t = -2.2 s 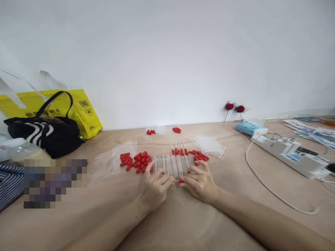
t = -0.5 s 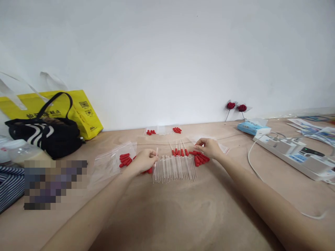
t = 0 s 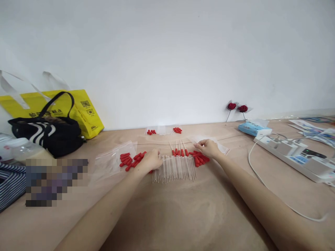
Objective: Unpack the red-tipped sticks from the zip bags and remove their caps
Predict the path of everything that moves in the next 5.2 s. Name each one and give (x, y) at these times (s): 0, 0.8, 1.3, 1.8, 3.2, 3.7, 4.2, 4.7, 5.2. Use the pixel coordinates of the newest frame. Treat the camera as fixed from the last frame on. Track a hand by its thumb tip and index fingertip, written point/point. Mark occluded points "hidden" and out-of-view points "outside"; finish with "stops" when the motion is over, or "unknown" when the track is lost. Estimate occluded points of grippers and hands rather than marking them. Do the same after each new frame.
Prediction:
clear glass dropper tube: (184, 145) (181, 146) (173, 169) (170, 181) (152, 153) (156, 158) hidden hidden hidden
red rubber cap: (187, 153) (184, 153) (185, 173) (178, 181) (196, 144) (192, 152) hidden hidden hidden
clear glass dropper tube: (181, 145) (181, 145) (181, 145) (181, 145) (181, 145) (181, 145) (181, 145) (179, 139) (194, 143)
red rubber cap: (183, 153) (183, 153) (183, 153) (183, 153) (183, 153) (183, 153) (183, 153) (183, 145) (201, 152)
left hand: (160, 163)/(160, 155) (160, 172)/(163, 170) (167, 174)/(161, 170) (172, 180)/(171, 181) (154, 153)/(155, 153) (158, 159)/(159, 156) (160, 155)/(161, 154) (167, 180)/(169, 179) (193, 189)/(203, 185)
right hand: (195, 145)/(196, 150) (186, 144)/(186, 148) (186, 173)/(187, 175) (179, 180)/(178, 178) (195, 143)/(195, 145) (193, 148)/(195, 149) (186, 149)/(190, 152) (185, 147)/(188, 148) (204, 153)/(205, 155)

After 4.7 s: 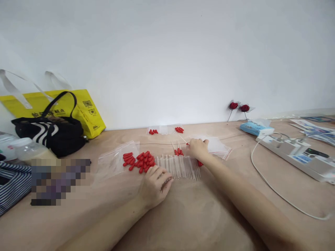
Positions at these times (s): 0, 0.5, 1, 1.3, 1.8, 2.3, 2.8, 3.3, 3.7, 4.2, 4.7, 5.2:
clear glass dropper tube: (183, 139) (198, 142) (196, 145) (179, 172) (171, 182) (171, 181) (171, 157) hidden hidden hidden hidden hidden
red rubber cap: (188, 144) (206, 151) (204, 152) (190, 172) (179, 181) (182, 179) (198, 147) (201, 148) (200, 146) hidden hidden hidden
clear glass dropper tube: hidden hidden hidden (178, 144) (178, 144) (178, 144) (178, 144) (178, 144) (178, 144) (178, 144) (181, 143) (177, 176)
red rubber cap: (181, 152) (181, 152) (181, 152) (181, 152) (181, 152) (181, 152) (181, 152) (181, 152) (181, 152) (181, 152) (185, 148) (186, 176)
left hand: (171, 179)/(173, 179) (197, 188)/(207, 184) (194, 177)/(198, 172) (172, 176)/(175, 171) (173, 181)/(171, 182) (169, 180)/(168, 182) (167, 158)/(171, 157) (185, 154)/(186, 150) (182, 154)/(184, 152) (165, 178)/(168, 182) (166, 178)/(168, 182) (175, 179)/(177, 173)
right hand: (188, 147)/(191, 148) (207, 153)/(209, 155) (205, 154)/(206, 155) (190, 171)/(191, 171) (183, 180)/(182, 181) (188, 180)/(189, 183) (199, 149)/(198, 150) (199, 152)/(200, 151) (199, 145)/(200, 148) (182, 149)/(184, 150) (184, 145)/(184, 146) (190, 177)/(186, 178)

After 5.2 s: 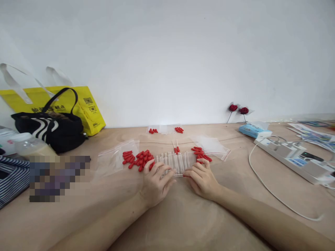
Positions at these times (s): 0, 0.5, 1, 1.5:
clear glass dropper tube: (177, 175) (173, 179) (174, 182) (167, 169)
red rubber cap: (186, 175) (180, 179) (181, 181) (191, 166)
left hand: (174, 178)/(176, 172) (173, 178)/(174, 180) (172, 180)/(172, 183) (161, 170)/(165, 171)
right hand: (189, 177)/(185, 178) (183, 178)/(180, 177) (184, 181)/(183, 183) (194, 168)/(191, 166)

